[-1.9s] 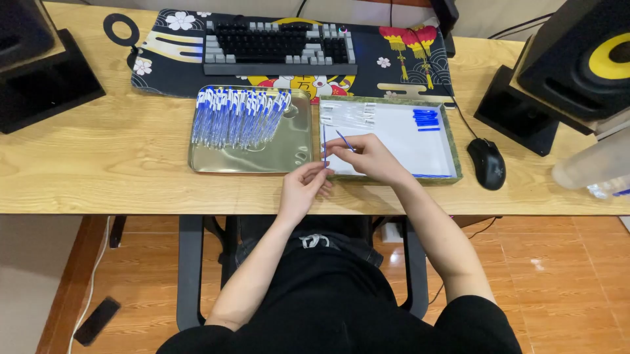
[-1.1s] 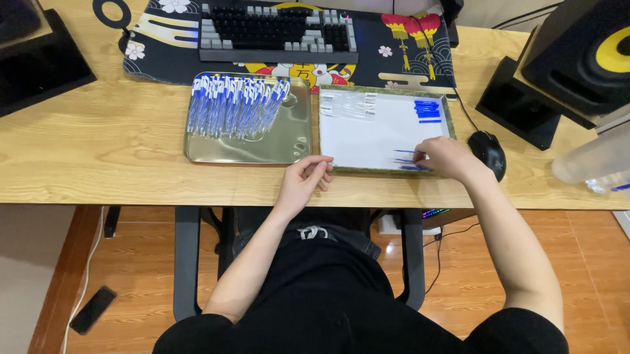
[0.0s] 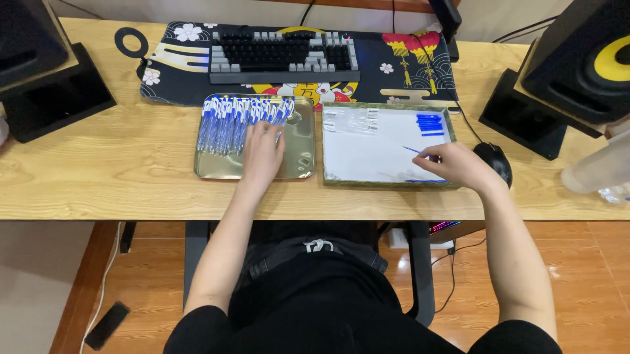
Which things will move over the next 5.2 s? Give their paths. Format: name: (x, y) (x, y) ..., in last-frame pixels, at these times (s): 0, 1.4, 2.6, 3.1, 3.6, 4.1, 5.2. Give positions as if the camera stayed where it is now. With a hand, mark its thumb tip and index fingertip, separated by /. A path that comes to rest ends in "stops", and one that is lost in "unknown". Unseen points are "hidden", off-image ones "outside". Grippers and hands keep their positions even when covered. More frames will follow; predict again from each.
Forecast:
thin blue ink refill: (420, 152) (384, 165) (361, 192) (359, 194) (369, 197) (368, 194) (382, 174)
clear pen with white clip: hidden (345, 158) (324, 175) (325, 173) (331, 177) (331, 177) (328, 186)
blue pen plunger: hidden (363, 142) (321, 155) (317, 159) (322, 160) (323, 159) (338, 174)
left hand: (280, 137)/(282, 131) (327, 182)/(325, 177) (324, 173)/(325, 162) (325, 176)/(322, 164) (332, 180)/(327, 167) (331, 181)/(328, 168) (335, 192)/(325, 182)
right hand: (416, 166)/(417, 164) (362, 169)/(356, 151) (340, 179)/(330, 174) (340, 182)/(334, 172) (346, 180)/(340, 176) (344, 178)/(338, 175) (363, 175)/(349, 166)

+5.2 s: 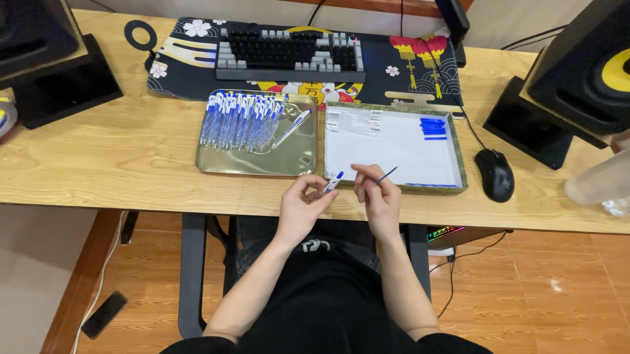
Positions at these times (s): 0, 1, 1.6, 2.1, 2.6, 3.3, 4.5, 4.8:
thin blue ink refill: (384, 177) (451, 104) (435, 119) (383, 190) (359, 214) (382, 182) (355, 112) (360, 104)
clear pen with white clip: (330, 187) (336, 190) (340, 193) (332, 203) (320, 190) (355, 173) (349, 116) (346, 116)
blue pen plunger: (340, 175) (444, 101) (434, 122) (436, 121) hidden hidden hidden hidden
thin blue ink refill: hidden hidden hidden hidden hidden (343, 178) (331, 163) (329, 160)
left hand: (336, 193)/(326, 182) (343, 197)/(341, 182) (346, 200)/(345, 184) (340, 202)/(338, 177) (311, 181)/(300, 169) (330, 190)/(327, 181) (328, 186)/(330, 179) (327, 185)/(328, 179)
right hand: (365, 177)/(351, 167) (437, 105)/(437, 100) (438, 124)/(434, 119) (362, 189)/(356, 193) (338, 215)/(332, 206) (352, 180)/(349, 171) (363, 114)/(359, 109) (357, 108)/(354, 100)

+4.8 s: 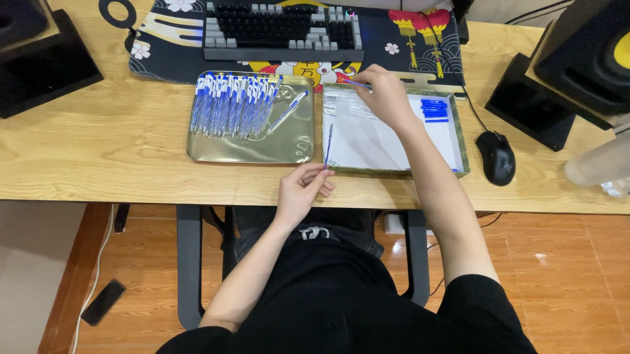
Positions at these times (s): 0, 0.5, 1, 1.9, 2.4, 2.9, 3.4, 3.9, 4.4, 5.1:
thin blue ink refill: (360, 85) (376, 118) (342, 151) (350, 156) (414, 152) (426, 155) (433, 126) (430, 114) (426, 144) (392, 163)
thin blue ink refill: (329, 146) (330, 149) (330, 147) (331, 154) (413, 160) (423, 170) (428, 172) hidden hidden hidden
clear pen with white clip: (287, 112) (287, 112) (287, 112) (287, 112) (287, 112) (287, 112) (287, 112) (287, 112) (293, 112) (349, 172)
left hand: (326, 173)/(327, 166) (325, 173)/(327, 168) (326, 172)/(328, 166) (329, 175)/(332, 169) (323, 173)/(330, 166) (322, 170)/(331, 165) (300, 130)/(305, 127) (282, 121)/(281, 118) (281, 133)/(287, 110) (341, 186)/(351, 166)
right hand: (357, 89)/(354, 80) (348, 120)/(339, 116) (337, 167)/(334, 164) (332, 159)/(322, 154) (414, 165)/(417, 162) (427, 173)/(427, 172) (429, 140)/(426, 135) (420, 118)/(409, 103) (422, 143)/(401, 136) (381, 154)/(366, 148)

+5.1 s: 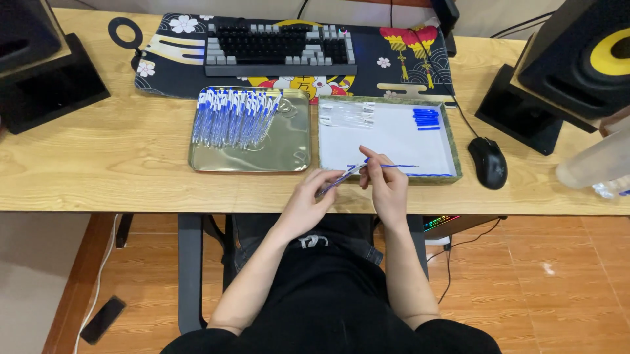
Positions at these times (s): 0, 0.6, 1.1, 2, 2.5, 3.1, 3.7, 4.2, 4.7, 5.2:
thin blue ink refill: (384, 166) (371, 172) (351, 184) (345, 189) (346, 189) (360, 175) (371, 176) (417, 138) (412, 111) (416, 115)
clear pen with white clip: (344, 176) (326, 178) (317, 172) (318, 167) (320, 168) (326, 180) (330, 187) (336, 186) stops
blue pen plunger: (366, 161) (331, 157) (309, 149) (302, 155) (305, 157) (318, 162) (344, 176) (386, 133) (422, 112) (423, 109)
left hand: (336, 190)/(345, 171) (330, 175)/(329, 164) (312, 165)/(313, 157) (314, 168)/(312, 160) (315, 171)/(311, 161) (329, 180)/(323, 166) (339, 183)/(328, 182) (343, 192)/(336, 178) stops
right hand: (373, 158)/(359, 153) (361, 163)/(348, 154) (337, 174)/(325, 166) (331, 178)/(322, 170) (331, 179)/(323, 170) (339, 174)/(337, 168) (339, 178)/(339, 171) (391, 128)/(386, 123) (428, 103)/(426, 105) (436, 105)/(430, 109)

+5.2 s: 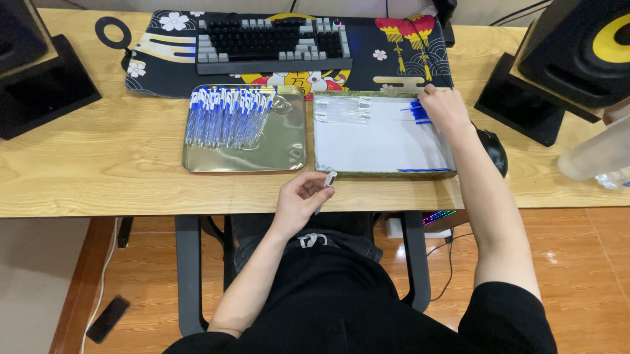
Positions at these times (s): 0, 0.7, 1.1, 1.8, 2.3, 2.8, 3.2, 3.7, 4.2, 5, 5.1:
thin blue ink refill: (412, 108) (428, 99) (395, 145) (350, 188) (385, 153) (355, 132) (346, 118) (339, 104) (333, 108) (342, 104) (337, 119)
clear pen with white clip: (327, 185) (326, 182) (322, 185) (312, 177) (349, 142) (324, 119) (358, 65) (338, 108) (337, 115) hidden hidden
thin blue ink refill: hidden hidden hidden hidden (335, 146) (319, 137) (313, 134) stops
left hand: (333, 192)/(328, 176) (333, 189)/(328, 174) (322, 183)/(320, 170) (302, 171)/(296, 155) (315, 156)/(315, 146) (317, 160)/(318, 150) stops
right hand: (432, 98)/(427, 102) (422, 93)/(420, 90) (370, 136)/(364, 134) (328, 194)/(319, 185) (351, 147)/(351, 138) (321, 125)/(319, 116) (353, 71)/(354, 68) (346, 107)/(343, 102) (341, 115)/(342, 107) (320, 115)/(312, 101) (312, 124)/(303, 111)

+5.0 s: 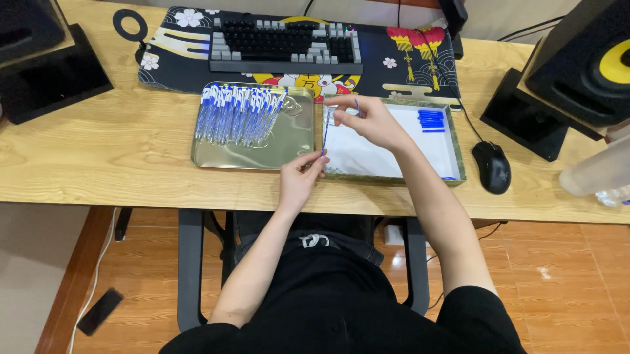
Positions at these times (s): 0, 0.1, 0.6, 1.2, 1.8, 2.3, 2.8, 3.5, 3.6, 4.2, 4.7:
thin blue ink refill: (357, 106) (352, 121) (343, 133) (336, 149) (358, 137) (404, 148) (423, 158) (427, 162) (427, 161) (427, 155) (420, 141)
thin blue ink refill: (326, 131) (325, 135) (324, 132) (322, 135) (332, 137) (403, 150) (424, 168) (423, 176) stops
left hand: (323, 159)/(326, 150) (324, 160)/(326, 151) (322, 159)/(324, 150) (322, 159)/(325, 149) (326, 162)/(327, 153) (331, 161)/(335, 157) (332, 161)/(336, 157) (331, 161)/(335, 157) (331, 160)/(335, 157) (276, 124)/(275, 118) (272, 129)/(267, 121)
right hand: (335, 115)/(327, 102) (328, 124)/(319, 110) (342, 149)/(337, 133) (331, 165)/(330, 160) (329, 136)/(326, 130) (405, 153)/(404, 149) (424, 172)/(424, 170) (425, 177)/(425, 175) (422, 176)/(426, 175) (423, 165)/(427, 170) (412, 146)/(414, 151)

